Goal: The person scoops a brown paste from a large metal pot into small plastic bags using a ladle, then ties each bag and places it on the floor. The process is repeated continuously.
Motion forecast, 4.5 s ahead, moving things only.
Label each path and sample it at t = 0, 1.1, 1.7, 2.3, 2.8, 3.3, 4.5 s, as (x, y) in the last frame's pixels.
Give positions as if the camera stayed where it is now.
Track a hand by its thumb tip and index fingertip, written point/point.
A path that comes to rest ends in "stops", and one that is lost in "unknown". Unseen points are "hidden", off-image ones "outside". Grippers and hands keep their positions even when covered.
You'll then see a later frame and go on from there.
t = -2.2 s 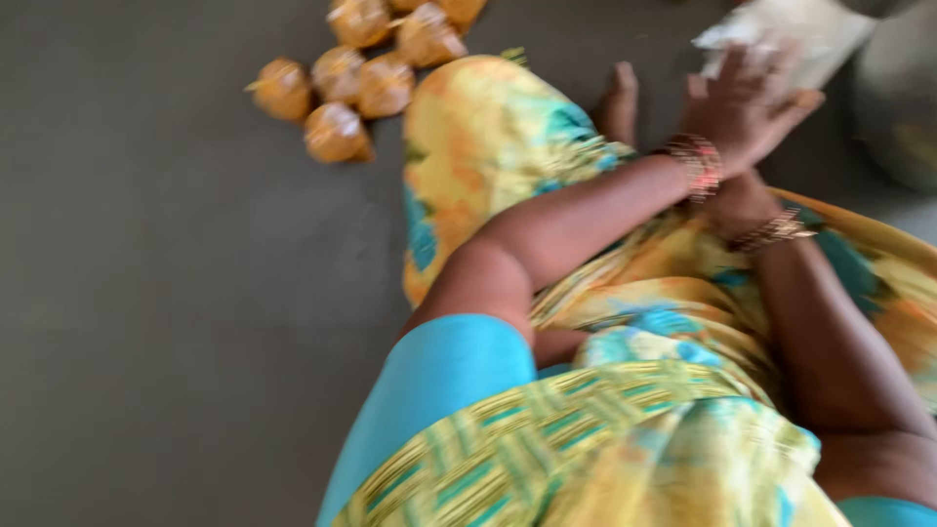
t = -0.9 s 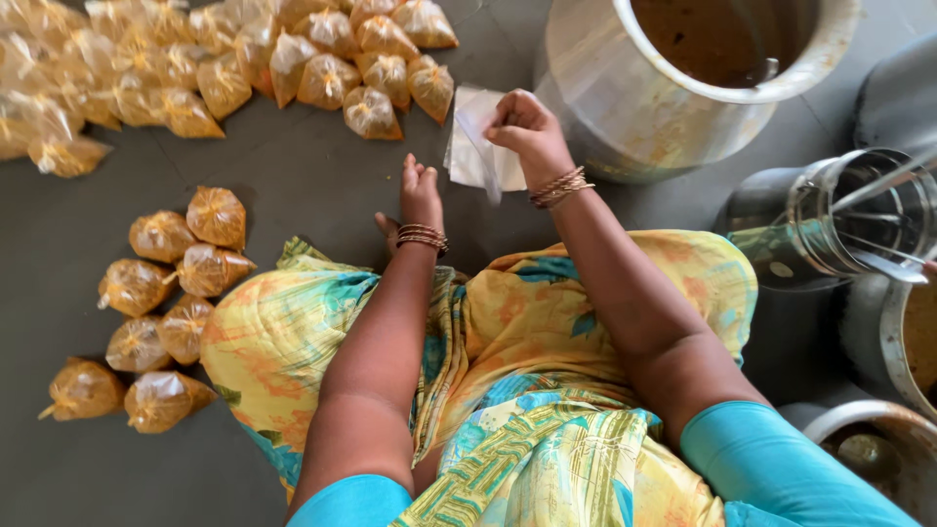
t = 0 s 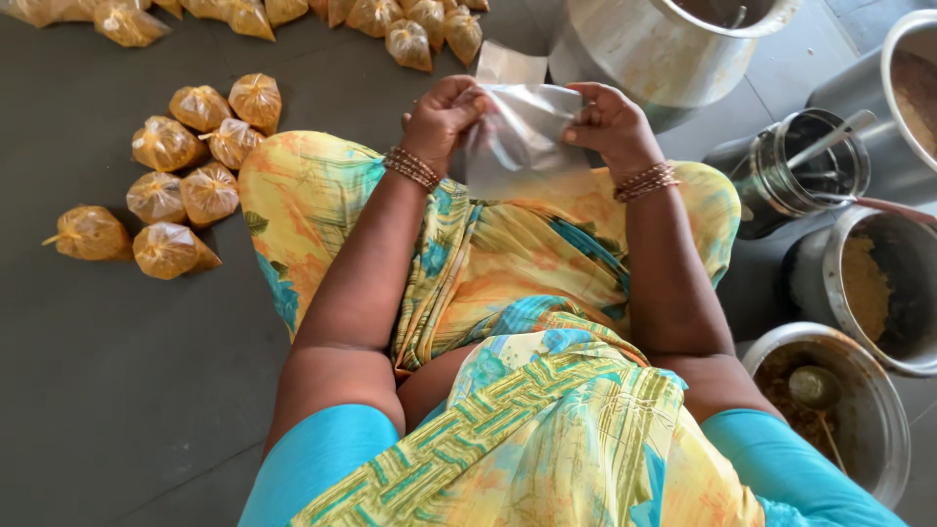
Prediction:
small clear plastic bag: (524, 139) (479, 192) (544, 189) (584, 190) (615, 106) (587, 139) (598, 97)
left hand: (478, 100)/(479, 95) (458, 157)/(455, 136) (508, 178)/(545, 167) (550, 177)/(568, 176) (605, 94)/(609, 64) (552, 119)/(552, 115) (583, 103)/(586, 80)
right hand: (568, 135)/(569, 88) (472, 197)/(482, 114) (563, 111)/(574, 44) (610, 158)/(600, 131) (627, 122)/(639, 98) (620, 134)/(604, 110) (602, 131)/(620, 93)

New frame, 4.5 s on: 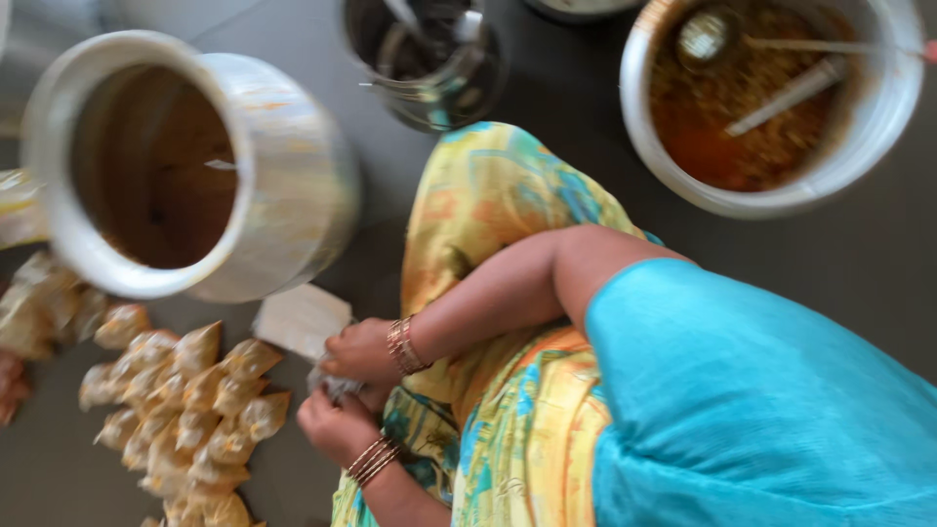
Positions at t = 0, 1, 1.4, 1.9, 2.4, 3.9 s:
small clear plastic bag: (337, 385) (359, 355) (338, 358) (229, 477) (333, 347) (332, 343)
left hand: (343, 390)/(323, 381) (354, 374)/(350, 362) (335, 376)/(320, 369) (306, 517)/outside (314, 373)/(305, 381) (356, 357)/(343, 344)
right hand: (366, 396)/(331, 368) (370, 345)/(342, 337) (360, 348)/(324, 340) (332, 439)/(275, 478) (343, 314)/(321, 318) (322, 330)/(318, 327)

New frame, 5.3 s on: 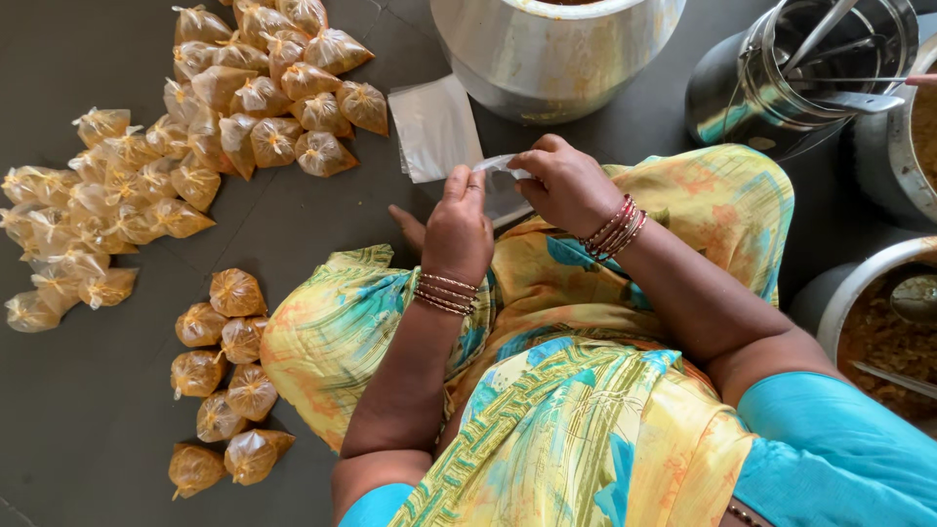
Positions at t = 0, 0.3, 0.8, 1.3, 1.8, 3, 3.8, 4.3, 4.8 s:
small clear plastic bag: (502, 190) (500, 194) (508, 185) (491, 179) (492, 208) (479, 205) (449, 168) outside outside
long-handled steel ladle: outside outside outside outside outside hidden (519, 14) outside outside
left hand: (480, 213)/(478, 173) (473, 205)/(476, 180) (410, 201)/(443, 179) (463, 190)/(457, 169) (508, 272)/(477, 216) (461, 212)/(460, 179) (419, 182)/(415, 139) outside outside
right hand: (522, 186)/(512, 166) (532, 179)/(519, 177) (512, 192)/(506, 156) (521, 187)/(478, 178) (572, 213)/(567, 200) outside outside outside outside

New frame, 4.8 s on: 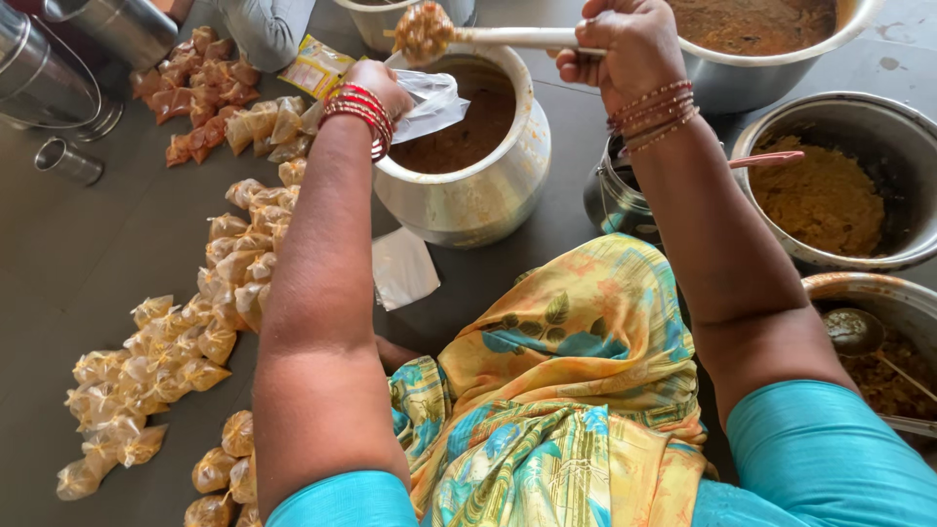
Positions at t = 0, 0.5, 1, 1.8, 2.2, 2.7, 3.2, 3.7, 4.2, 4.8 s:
small clear plastic bag: (427, 104) (438, 133) (434, 122) (409, 131) (414, 127) (434, 123) (430, 137) (403, 140) (393, 147) (391, 145)
long-handled steel ladle: (501, 37) (497, 105) (504, 101) (468, 161) (482, 103) (520, 71) (499, 103) (444, 146) (443, 148) hidden
left hand: (408, 107)/(402, 91) (432, 114)/(432, 103) (419, 103)/(408, 69) (394, 123)/(383, 85) (399, 113)/(387, 78) (419, 106)/(407, 81) (419, 112)/(407, 88) (383, 136)/(375, 108) (368, 148)/(366, 122) (373, 160)/(359, 122)
right hand: (585, 21)/(587, 12) (548, 88)/(545, 80) (580, 92)/(584, 84) (474, 141)/(463, 128) (551, 101)/(556, 87) (609, 61)/(616, 43) (556, 76)/(559, 61) (497, 155)/(482, 149) (512, 171)/(502, 172) (498, 101)/(491, 91)

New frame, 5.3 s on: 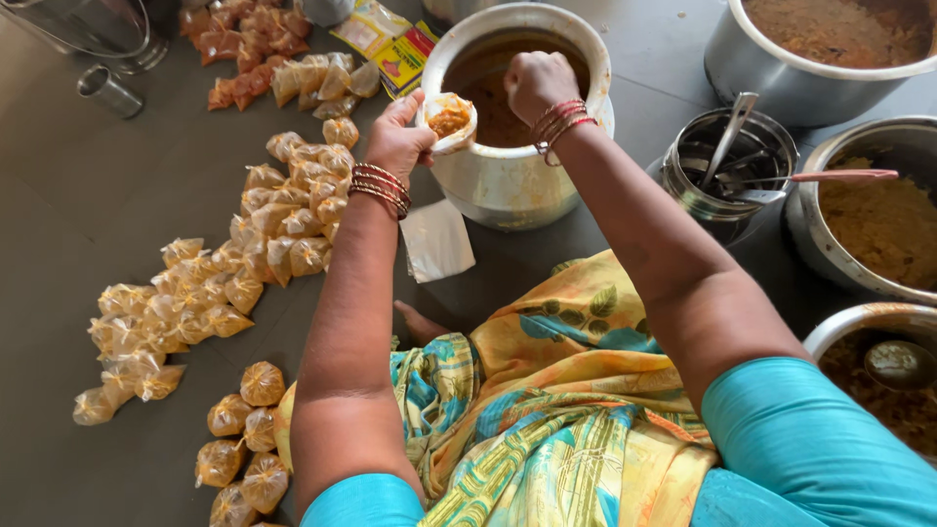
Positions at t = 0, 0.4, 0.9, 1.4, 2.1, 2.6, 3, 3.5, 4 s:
small clear plastic bag: (449, 123) (445, 120) (443, 239) (472, 272) (471, 260) (468, 255) (472, 256) (470, 265) (462, 263)
left hand: (431, 135)/(422, 91) (427, 138)/(421, 91) (416, 231)/(412, 199) (445, 271)/(446, 268) (440, 261)/(433, 250) (431, 249)/(433, 249) (436, 255)/(441, 254) stops
right hand: (506, 92)/(508, 81) (468, 116)/(471, 111) (466, 214)/(472, 208) (490, 255)/(493, 248) (493, 242)/(489, 235) (494, 236)/(493, 232) (508, 219)/(505, 216) (491, 244)/(488, 240) (484, 250)/(478, 241)

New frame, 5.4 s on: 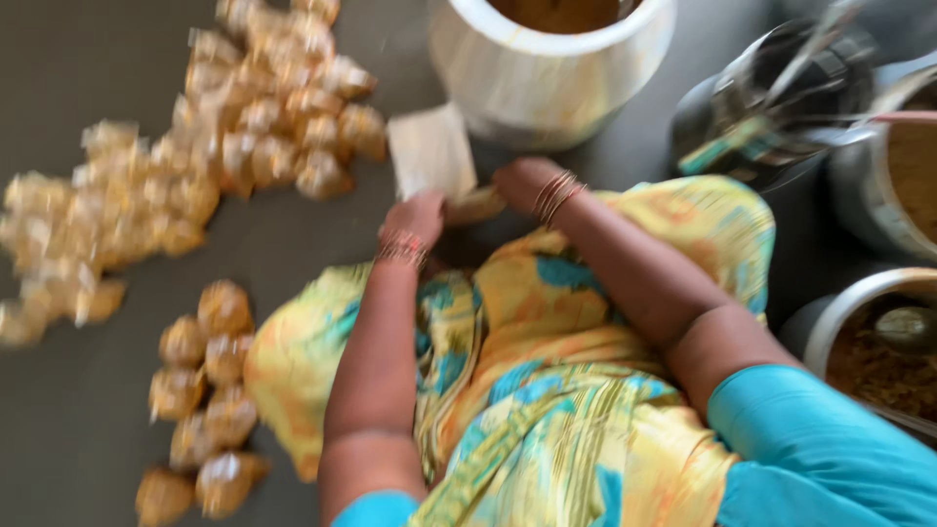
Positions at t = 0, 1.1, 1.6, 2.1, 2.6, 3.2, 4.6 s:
small clear plastic bag: (471, 206) (411, 123) (461, 249) (452, 177) (466, 212) (475, 219) (464, 229)
left hand: (438, 206)/(439, 207) (374, 160)/(381, 156) (432, 234)/(434, 229) (422, 195)/(415, 189) (438, 199)/(437, 207) (473, 222)/(472, 196) (451, 188)/(463, 201)
right hand: (499, 190)/(507, 190) (444, 129)/(458, 132) (482, 222)/(477, 220) (485, 196)/(485, 190) (490, 202)/(481, 196) (485, 203)/(481, 198) (484, 237)/(480, 233)

